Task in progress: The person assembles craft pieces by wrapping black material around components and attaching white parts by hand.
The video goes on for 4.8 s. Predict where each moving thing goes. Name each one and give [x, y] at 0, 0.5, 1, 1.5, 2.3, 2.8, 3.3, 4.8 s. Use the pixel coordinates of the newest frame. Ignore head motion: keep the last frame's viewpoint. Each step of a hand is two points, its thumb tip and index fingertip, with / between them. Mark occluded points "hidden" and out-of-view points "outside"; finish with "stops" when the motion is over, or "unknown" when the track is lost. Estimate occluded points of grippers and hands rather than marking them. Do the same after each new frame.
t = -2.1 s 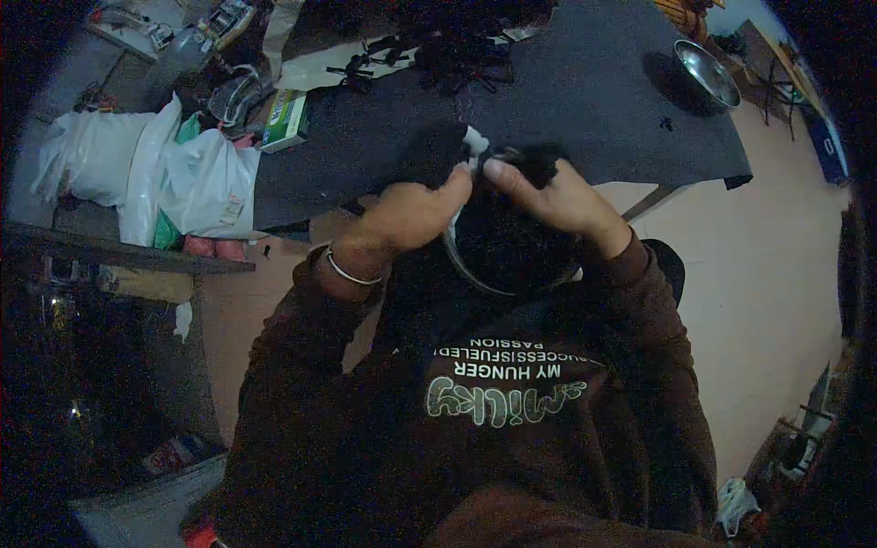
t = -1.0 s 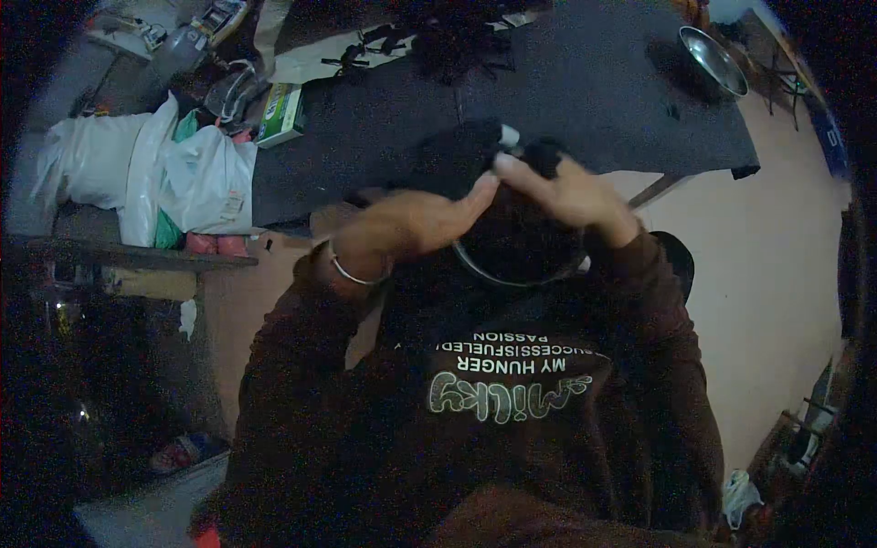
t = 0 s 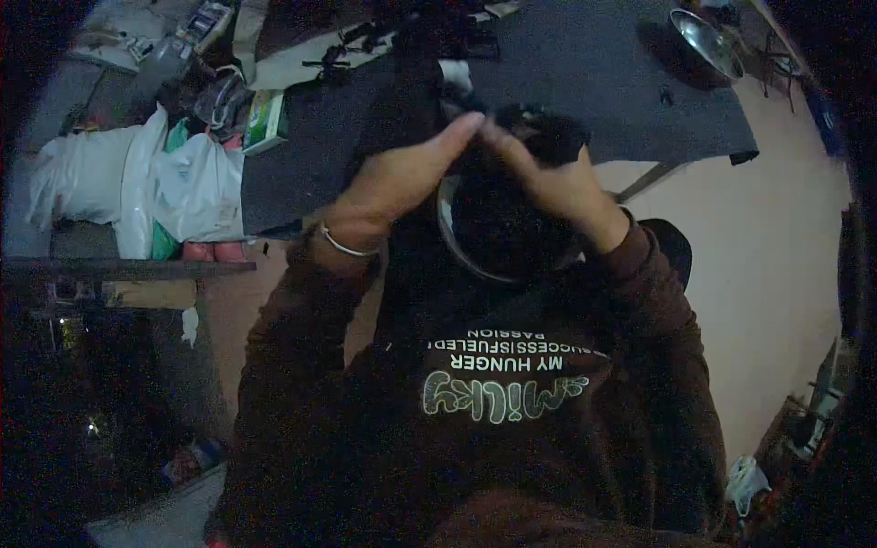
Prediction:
flat metal multi-hole wrench: [528, 126] [536, 109] [538, 116] [540, 122] [538, 134] [511, 152] [543, 126] [528, 151]
left hand: [462, 132]/[453, 123] [489, 173]/[476, 146] [553, 181]/[562, 133] [489, 170]/[492, 137] [471, 160]/[448, 165] [476, 169]/[479, 143] [460, 100]/[432, 95] [518, 86]/[493, 109]
right hand: [494, 137]/[487, 122] [504, 139]/[505, 128] [608, 106]/[589, 135] [513, 152]/[499, 140] [502, 163]/[497, 143] [486, 161]/[499, 187] [522, 139]/[540, 167] [514, 145]/[505, 110]

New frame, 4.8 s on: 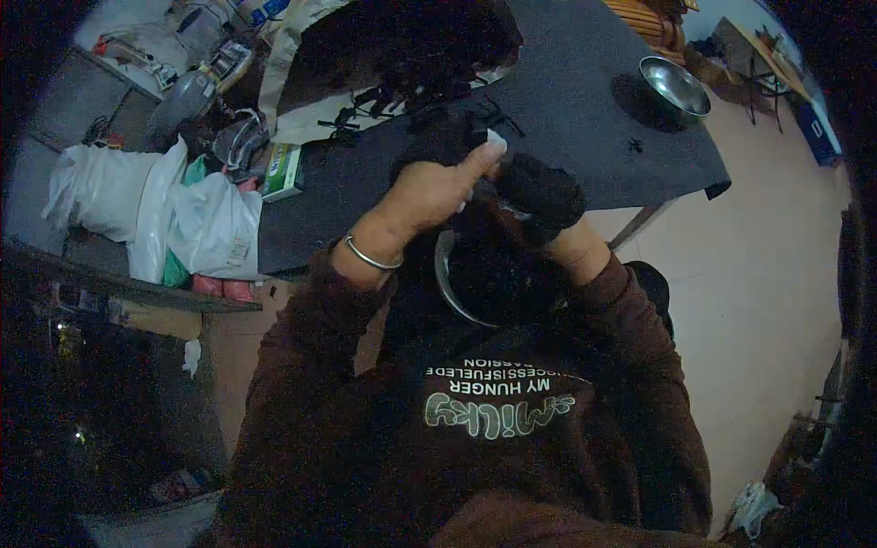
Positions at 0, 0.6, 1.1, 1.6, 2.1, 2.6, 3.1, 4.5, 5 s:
flat metal multi-hole wrench: [513, 207] [533, 176] [519, 188] [514, 191] [509, 194] [517, 178] [508, 201] [524, 208] [516, 200]
left hand: [501, 150]/[483, 170] [485, 203]/[489, 187] [464, 207]/[476, 185] [458, 229]/[472, 208] [460, 188]/[460, 181] [464, 231]/[469, 212] [478, 230]/[474, 212] [477, 195]/[467, 175] [465, 239]/[474, 213]
right hand: [501, 202]/[491, 171] [495, 191]/[499, 194] [491, 194]/[494, 214] [483, 205]/[484, 226] [496, 208]/[491, 205] [495, 202]/[499, 198] [487, 214]/[502, 235] [491, 229]/[490, 217] [497, 208]/[505, 226]

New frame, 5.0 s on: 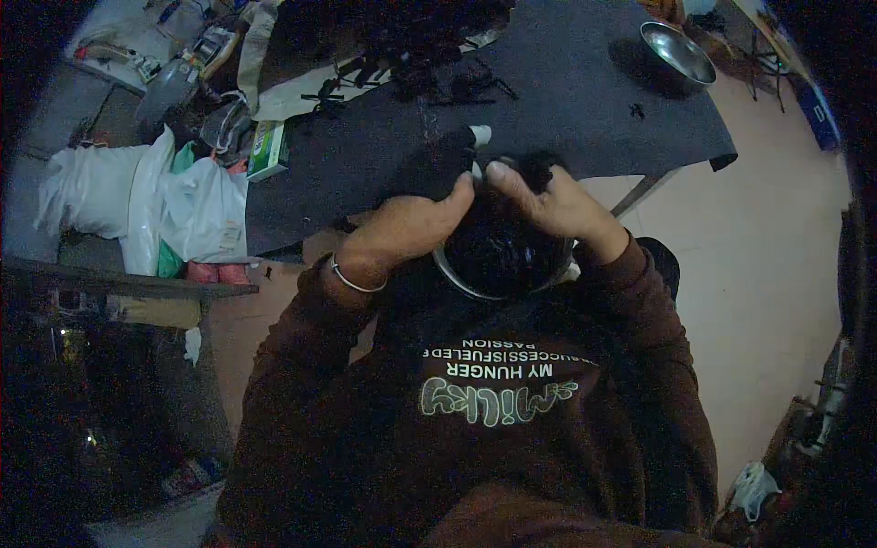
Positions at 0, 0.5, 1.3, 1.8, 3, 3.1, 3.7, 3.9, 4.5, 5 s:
flat metal multi-hole wrench: [513, 166] hidden hidden hidden [524, 140] [550, 138] [512, 184] [517, 146] [515, 157] [514, 165]
left hand: [459, 208]/[468, 180] [467, 235]/[456, 205] [450, 226]/[441, 250] [456, 225]/[454, 197] [458, 151]/[459, 123] [439, 140]/[441, 123] [469, 159]/[463, 166] [479, 177]/[480, 162] [466, 192]/[471, 160] [439, 154]/[440, 167]
right hand: [492, 174]/[501, 193] [477, 189]/[482, 197] [486, 200]/[481, 189] [459, 204]/[462, 219] [505, 152]/[499, 139] [510, 147]/[505, 137] [482, 185]/[494, 177] [490, 158]/[498, 170] [478, 174]/[481, 196] [488, 182]/[482, 167]

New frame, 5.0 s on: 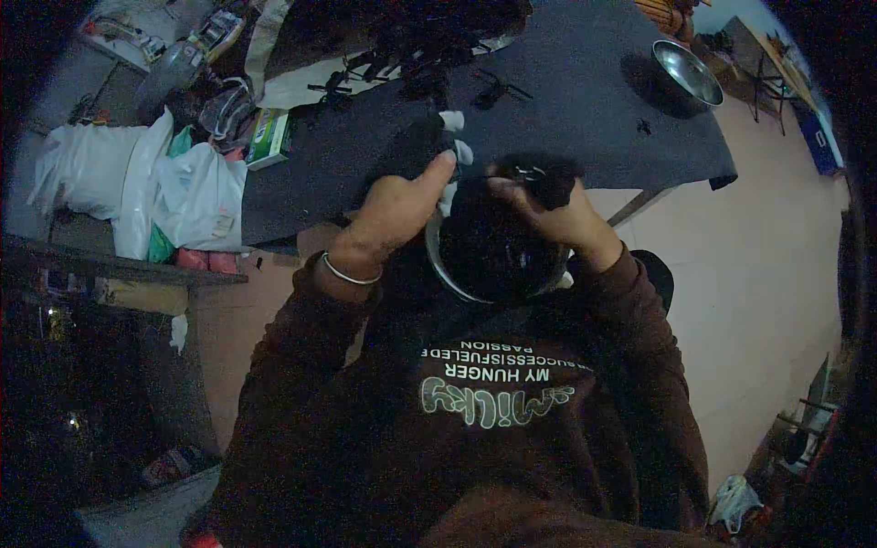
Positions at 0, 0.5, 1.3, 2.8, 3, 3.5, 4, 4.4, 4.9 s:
flat metal multi-hole wrench: [525, 174] [513, 173] [541, 163] [554, 155] [546, 159] [527, 159] [530, 153] [533, 153] [534, 146]
left hand: [451, 157]/[449, 170] [456, 211]/[459, 188] [491, 196]/[495, 145] [516, 214]/[498, 157] [482, 156]/[464, 151] [430, 103]/[415, 114] [433, 102]/[413, 104] [425, 139]/[425, 124] [426, 95]/[406, 123]
right hand: [498, 189]/[492, 173] [494, 182]/[497, 197] [503, 184]/[497, 169] [520, 184]/[506, 165] [520, 190]/[506, 172] [507, 182]/[502, 165] [508, 172]/[500, 155] [513, 168]/[506, 154] [509, 164]/[503, 148]

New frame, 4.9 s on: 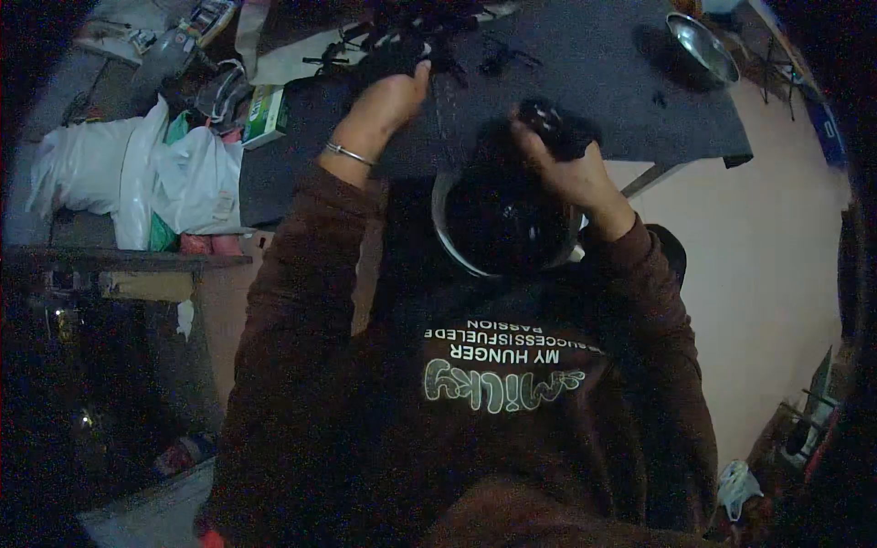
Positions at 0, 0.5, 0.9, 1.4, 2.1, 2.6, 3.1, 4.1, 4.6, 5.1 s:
flat metal multi-hole wrench: [545, 114] [568, 127] [497, 120] [523, 75] [446, 84] stops
left hand: [428, 63]/[408, 93] [383, 80]/[396, 59] [386, 80]/[377, 52] unknown
right hand: [519, 132]/[512, 115] [531, 122]/[527, 106] [528, 116]/[524, 99] [561, 99]/[547, 65] [542, 73]/[536, 53] [293, 425]/[287, 405] [223, 418]/[213, 385] [243, 337]/[147, 278] [226, 382]/[161, 317] [608, 176]/[600, 172]

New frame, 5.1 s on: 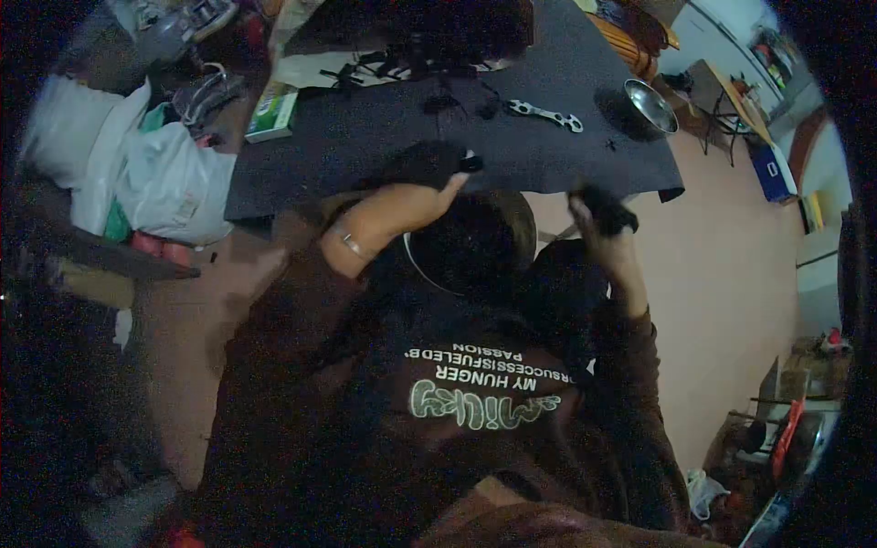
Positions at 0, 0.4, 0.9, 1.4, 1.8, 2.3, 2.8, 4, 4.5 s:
flat metal multi-hole wrench: [545, 115] [536, 112] [509, 117] [470, 181] [433, 245] [456, 243] [453, 226] [471, 198] [459, 213]
black plastic piece with thin stems: [471, 163] [455, 163] [457, 166] [447, 191] [456, 179] [453, 198] [449, 216] stops
left hand: [473, 180]/[452, 182] [446, 176]/[439, 161] [442, 182]/[426, 183] [444, 203]/[424, 204] [455, 201]/[448, 197] [458, 267]/[465, 240] [437, 252]/[437, 228] [440, 243]/[453, 214] [437, 242]/[449, 222]
right hand: [587, 205]/[578, 202] [556, 137]/[555, 134] [540, 148]/[531, 129] [486, 241]/[473, 218] [488, 228]/[479, 211] [469, 240]/[474, 223] [464, 235]/[460, 229] [458, 217]/[462, 218] [461, 227]/[471, 241]

